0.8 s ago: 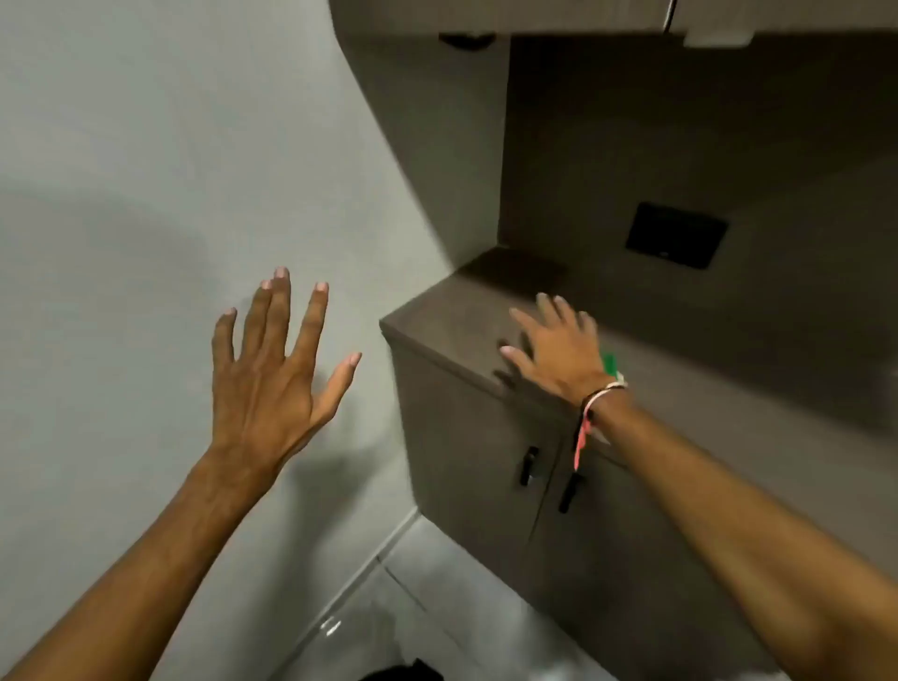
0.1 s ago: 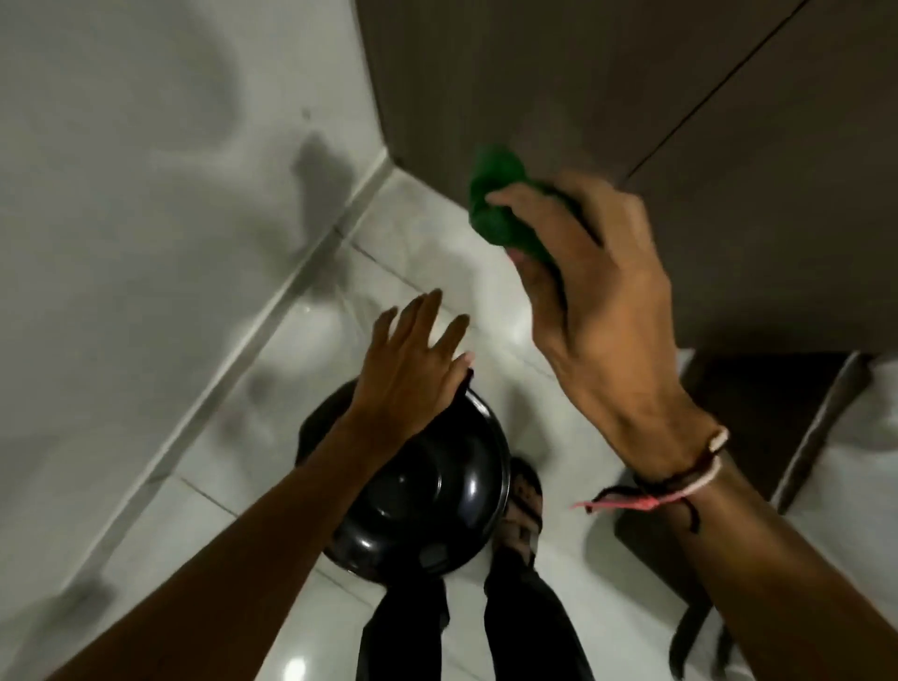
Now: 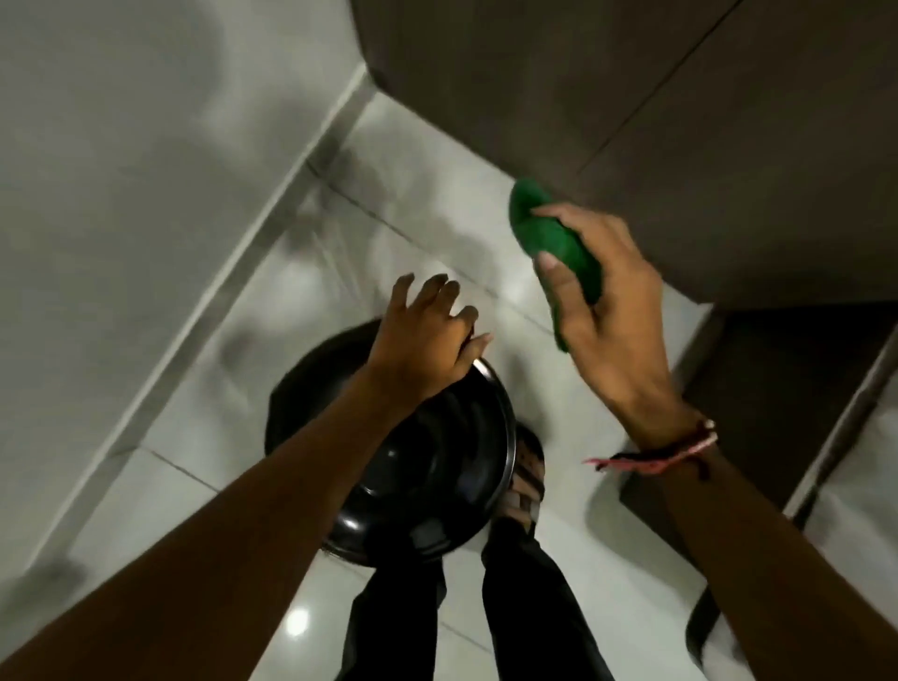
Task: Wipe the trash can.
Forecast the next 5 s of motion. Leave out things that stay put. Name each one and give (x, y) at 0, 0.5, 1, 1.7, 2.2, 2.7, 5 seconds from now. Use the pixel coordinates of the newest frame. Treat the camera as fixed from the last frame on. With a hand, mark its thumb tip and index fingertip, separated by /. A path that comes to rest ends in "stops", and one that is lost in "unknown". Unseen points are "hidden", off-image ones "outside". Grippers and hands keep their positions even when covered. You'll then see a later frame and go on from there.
green rag: (553, 250) (338, 451) (280, 484) (421, 446) (410, 417) (366, 470) hidden
black trash can with lid: (393, 447) (315, 490) (289, 511) (311, 508) (336, 502) (313, 521) (346, 433)
left hand: (478, 332)/(460, 311) (281, 480)/(255, 433) (261, 552)/(215, 501) (187, 564)/(214, 546) (231, 540)/(240, 533) (295, 529)/(287, 496) (320, 303)/(280, 338)
right hand: (549, 263)/(543, 222) (340, 463)/(324, 428) (280, 505)/(257, 486) (409, 437)/(404, 450) (405, 416)/(403, 408) (375, 470)/(359, 465) unknown

